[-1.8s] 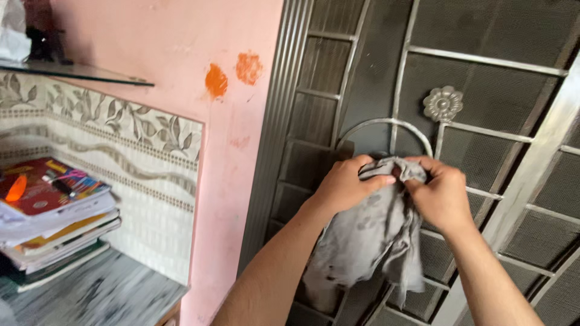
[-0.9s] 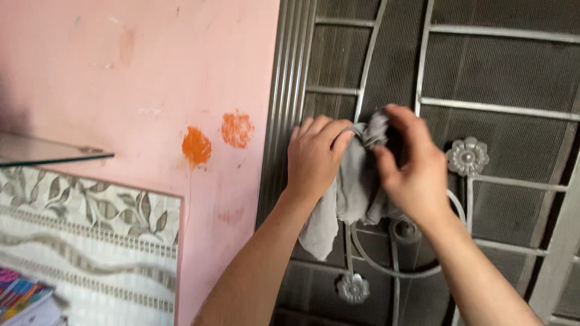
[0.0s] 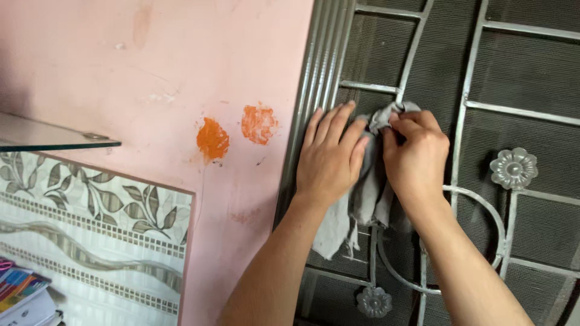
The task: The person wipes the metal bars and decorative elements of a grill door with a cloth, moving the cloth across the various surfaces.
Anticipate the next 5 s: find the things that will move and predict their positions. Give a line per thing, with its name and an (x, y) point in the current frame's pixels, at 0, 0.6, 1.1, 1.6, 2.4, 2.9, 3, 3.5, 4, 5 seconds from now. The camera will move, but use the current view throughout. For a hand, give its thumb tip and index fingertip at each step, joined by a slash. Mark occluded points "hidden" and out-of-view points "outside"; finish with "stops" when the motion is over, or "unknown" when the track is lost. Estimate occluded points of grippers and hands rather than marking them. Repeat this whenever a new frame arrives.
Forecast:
grey cloth: (367, 177) (351, 216) (347, 216) (381, 178) (388, 189) (426, 192) (426, 193) (440, 194) (491, 177) (534, 201)
left hand: (365, 139)/(361, 121) (335, 150)/(347, 123) (352, 147)/(357, 118) (373, 165)/(376, 127) (376, 170)/(374, 138) (385, 165)/(391, 130) (408, 164)/(410, 126) (420, 163)/(417, 124) (425, 163)/(419, 124) (468, 171)/(467, 128)
right hand: (389, 129)/(393, 120) (363, 171)/(358, 149) (351, 167)/(351, 153) (391, 125)/(398, 104) (424, 152)/(424, 139) (461, 136)/(460, 128) (462, 143)/(460, 134) (475, 148)/(475, 135) (542, 131)/(531, 118) (564, 155)/outside

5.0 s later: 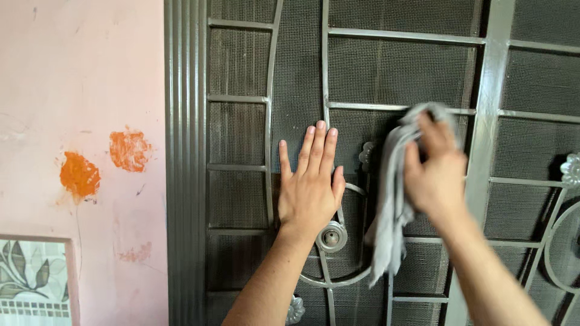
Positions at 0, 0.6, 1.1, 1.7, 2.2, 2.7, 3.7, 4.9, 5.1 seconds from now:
grey cloth: (396, 186) (366, 223) (360, 220) (360, 221) (346, 229) (319, 223) (267, 245) (230, 242) (239, 237)
left hand: (341, 168)/(331, 129) (342, 169)/(333, 130) (345, 178)/(331, 140) (346, 179)/(331, 141) (319, 200)/(320, 159) (307, 205)/(310, 172) (257, 216)/(258, 180) (224, 200)/(220, 164) (228, 197)/(226, 162)
right hand: (408, 142)/(420, 118) (375, 195)/(373, 175) (372, 187)/(370, 159) (375, 184)/(379, 154) (350, 194)/(344, 167) (324, 176)/(320, 151) (273, 198)/(270, 174) (238, 193)/(231, 171) (261, 187)/(248, 168)

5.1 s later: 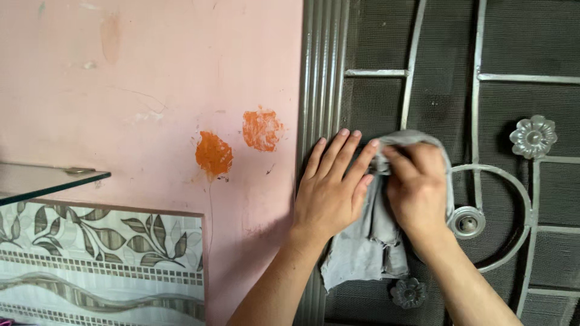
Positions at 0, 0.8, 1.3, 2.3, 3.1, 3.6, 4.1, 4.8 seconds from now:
grey cloth: (376, 217) (383, 213) (376, 216) (381, 234) (408, 164) (408, 171) (418, 119) (416, 142)
left hand: (370, 177)/(374, 140) (369, 177)/(370, 140) (357, 180)/(366, 142) (365, 178)/(366, 144) (399, 104)/(392, 61) (405, 108)/(392, 63) (401, 107)/(392, 62) (399, 109)/(389, 65)
right hand: (397, 167)/(387, 147) (401, 169)/(399, 142) (393, 182)/(400, 153) (397, 207)/(403, 181) (417, 114)/(424, 77) (416, 122)/(422, 84) (426, 46)/(435, 4) (421, 80)/(425, 41)

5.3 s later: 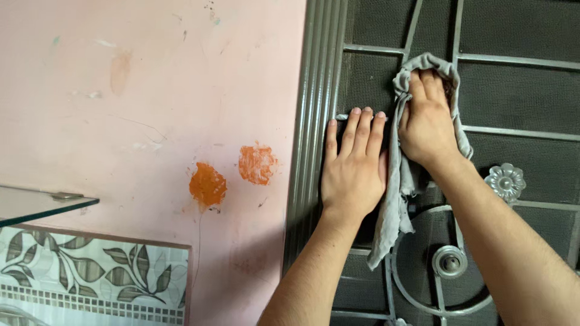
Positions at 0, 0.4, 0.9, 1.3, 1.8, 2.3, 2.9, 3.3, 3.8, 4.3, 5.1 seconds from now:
grey cloth: (401, 163) (402, 188) (407, 183) (420, 163) (432, 190) (433, 172) (430, 184) (429, 163) (442, 183) (485, 172) (466, 155)
left hand: (386, 151)/(378, 112) (390, 152)/(378, 114) (402, 156)/(378, 115) (401, 158)/(379, 114) (432, 139)/(423, 96) (417, 138)/(404, 100) (419, 152)/(408, 110) (419, 151)/(407, 111) (432, 154)/(405, 111) stops
right hand: (408, 104)/(413, 72) (406, 140)/(408, 110) (420, 135)/(426, 106) (434, 112)/(440, 81) (441, 145)/(444, 118) (447, 114)/(448, 86) (445, 142)/(447, 116) (441, 112)/(446, 81) (452, 128)/(455, 115) (494, 74)/(522, 42) (519, 49)/(517, 38)

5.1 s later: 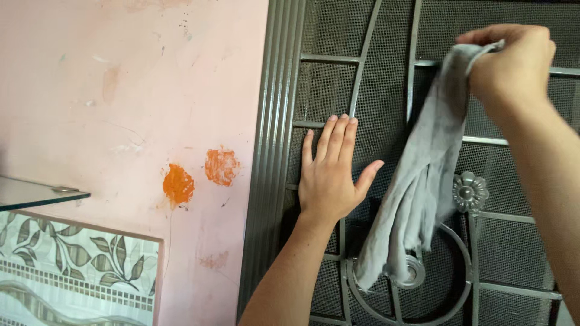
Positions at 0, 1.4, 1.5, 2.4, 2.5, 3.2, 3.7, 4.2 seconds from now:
grey cloth: (426, 163) (452, 166) (459, 166) (493, 176) (497, 176) (463, 187) (453, 193) (449, 204)
left hand: (379, 162)/(350, 119) (376, 162)/(352, 119) (375, 162)/(352, 119) (393, 150)/(357, 110) stops
right hand: (470, 56)/(468, 45) (421, 96)/(427, 58) (426, 102)/(435, 59) (484, 105)/(533, 57) (497, 105)/(558, 65) (441, 113)/(454, 80) (415, 120)/(419, 91) (411, 134)/(417, 112)

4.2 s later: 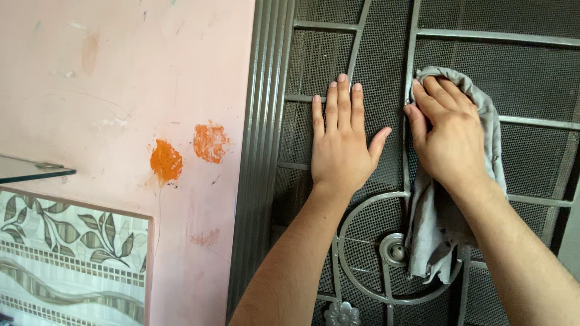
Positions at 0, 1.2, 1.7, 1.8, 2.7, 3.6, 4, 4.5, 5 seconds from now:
grey cloth: (444, 181) (441, 190) (477, 198) (482, 204) (448, 203) (432, 204) (442, 204) (441, 197) (455, 196)
left hand: (390, 128)/(354, 84) (388, 127)/(353, 84) (389, 128)/(352, 84) (389, 127)/(354, 84) (389, 128)/(353, 85) (380, 138)/(354, 90) (386, 135)/(353, 91) stops
right hand: (409, 108)/(416, 83) (416, 117)/(423, 105) (471, 133)/(485, 119) (466, 134)/(480, 119) (413, 134)/(431, 107) (379, 150)/(392, 111) (403, 144)/(410, 110) (429, 120)/(421, 106) (452, 124)/(453, 112)

